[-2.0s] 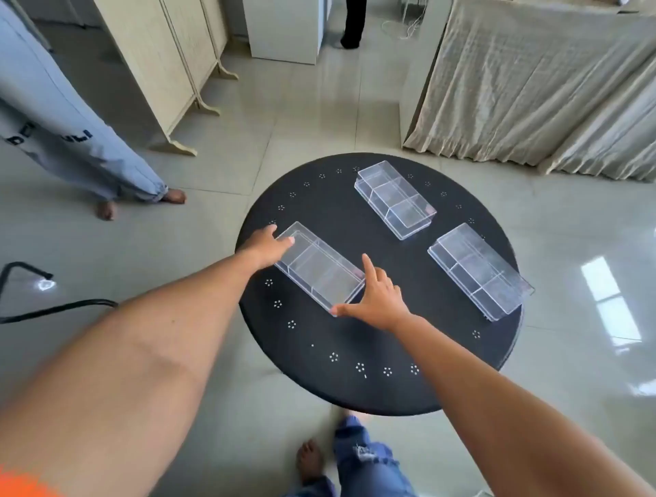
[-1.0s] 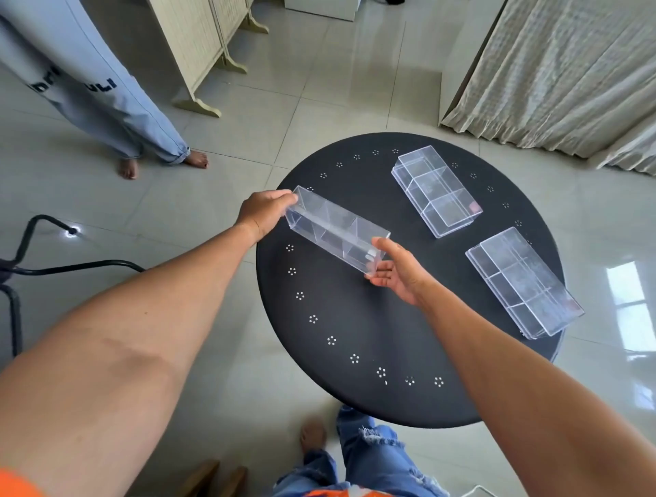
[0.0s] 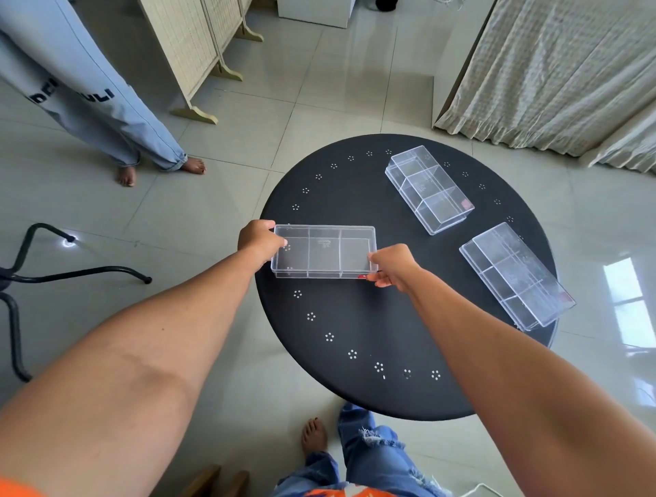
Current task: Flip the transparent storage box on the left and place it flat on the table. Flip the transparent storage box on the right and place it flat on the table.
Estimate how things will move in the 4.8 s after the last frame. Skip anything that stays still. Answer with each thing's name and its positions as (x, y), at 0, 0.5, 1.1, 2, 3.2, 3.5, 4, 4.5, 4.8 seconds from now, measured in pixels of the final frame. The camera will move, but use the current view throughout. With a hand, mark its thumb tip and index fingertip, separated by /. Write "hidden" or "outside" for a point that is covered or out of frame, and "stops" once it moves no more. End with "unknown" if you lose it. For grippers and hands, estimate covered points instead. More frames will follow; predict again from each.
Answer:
transparent storage box: (516, 276) (516, 276) (516, 276) (516, 276) (529, 259) (517, 271) (490, 282) (495, 285) (496, 281)
left hand: (285, 244)/(277, 229) (285, 250)/(288, 241) (291, 248)/(280, 225) (434, 255)/(439, 245) (491, 241)/(491, 216) (485, 246)/(473, 223) (457, 262)/(444, 252) (447, 271)/(464, 264) (459, 270)/(447, 260)
right hand: (376, 262)/(372, 263) (382, 267)/(373, 268) (388, 273)/(380, 269) (520, 289)/(536, 281) (570, 292)/(560, 285) (597, 271)/(550, 290) (542, 286)/(535, 299) (550, 300)/(540, 296) (558, 301)/(547, 302)

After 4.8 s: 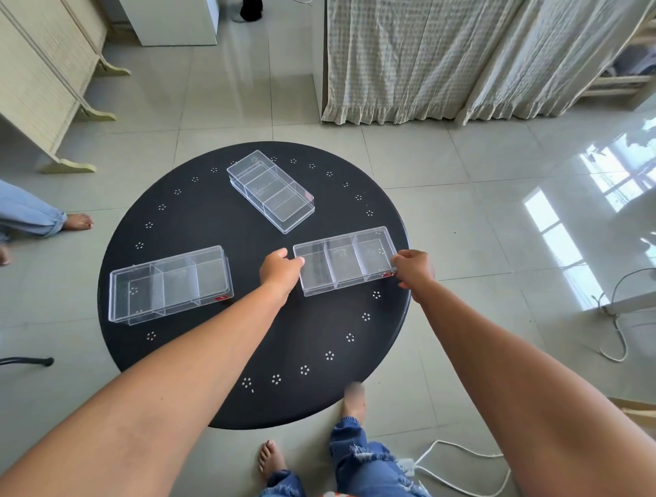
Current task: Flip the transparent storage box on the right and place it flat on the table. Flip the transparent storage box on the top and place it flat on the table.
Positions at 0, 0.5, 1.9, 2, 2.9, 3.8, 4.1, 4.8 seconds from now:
transparent storage box: (346, 260) (352, 244) (352, 238) stops
transparent storage box: (271, 191) (271, 191) (271, 191) (271, 191) (268, 188) (255, 167) (255, 170) (264, 163)
left hand: (301, 262)/(295, 254) (306, 258)/(318, 246) (208, 228)/(219, 218) (203, 224)/(215, 214) (246, 172)/(225, 164) (221, 140)/(214, 142) (223, 158)/(204, 148) (230, 164)/(232, 157)
right hand: (399, 263)/(395, 266) (401, 248)/(397, 237) (291, 231)/(313, 214) (283, 231)/(312, 211) (272, 223)/(313, 183) (283, 152)/(290, 172) (293, 138)/(293, 175) (301, 159)/(302, 164)

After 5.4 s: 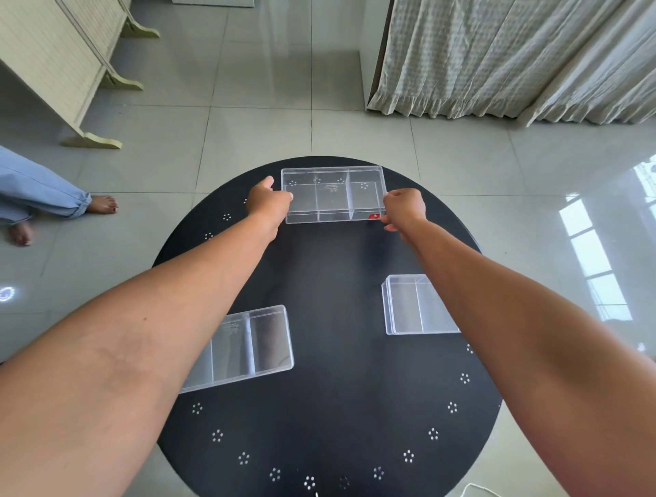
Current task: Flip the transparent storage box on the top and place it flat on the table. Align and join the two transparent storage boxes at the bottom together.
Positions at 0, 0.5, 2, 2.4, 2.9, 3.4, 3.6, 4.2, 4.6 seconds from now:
transparent storage box: (231, 348) (231, 348) (293, 369) (335, 368) (340, 357) stops
transparent storage box: (430, 305) (430, 305) (430, 305) (430, 305) (430, 305) (430, 305) (430, 305) (445, 303) (424, 283)
left hand: (288, 198)/(269, 180) (257, 248)/(265, 231) (239, 398)/(242, 378) (288, 396)/(291, 378) (292, 395)/(289, 370) (308, 348)/(306, 312) (353, 337)/(351, 302) (412, 317)/(403, 300) (386, 300)/(376, 273)
right hand: (396, 205)/(383, 207) (367, 248)/(357, 237) (356, 389)/(346, 401) (399, 388)/(387, 390) (400, 380)/(391, 372) (463, 359)/(451, 341) (494, 359)/(479, 351) (499, 325)/(505, 310) (479, 305)/(473, 289)

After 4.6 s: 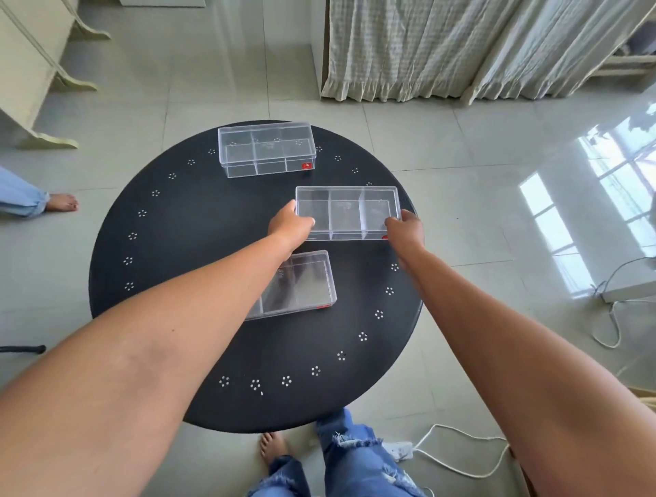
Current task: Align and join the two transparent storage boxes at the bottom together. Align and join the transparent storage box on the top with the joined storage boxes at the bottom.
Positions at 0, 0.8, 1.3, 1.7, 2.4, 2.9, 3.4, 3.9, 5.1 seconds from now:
transparent storage box: (282, 286) (282, 286) (282, 286) (282, 286) (279, 279) (273, 274) stops
transparent storage box: (347, 213) (269, 230) (268, 234) (270, 234) (268, 230) (263, 224) stops
transparent storage box: (266, 150) (266, 150) (266, 150) (266, 150) (266, 150) (266, 150) (266, 150) (267, 147) (256, 179)
left hand: (309, 221)/(304, 205) (213, 249)/(220, 231) (205, 247)/(209, 264) (209, 244)/(228, 255) (202, 231)/(219, 248) (200, 227)/(215, 245) (188, 214)/(203, 231) (215, 155)/(227, 166) (201, 166)/(205, 180)
right hand: (391, 223)/(390, 215) (316, 236)/(308, 235) (329, 231)/(326, 243) (330, 232)/(325, 248) (322, 228)/(315, 244) (317, 222)/(311, 239) (324, 199)/(320, 217) (317, 142)/(318, 148) (303, 173)/(292, 178)

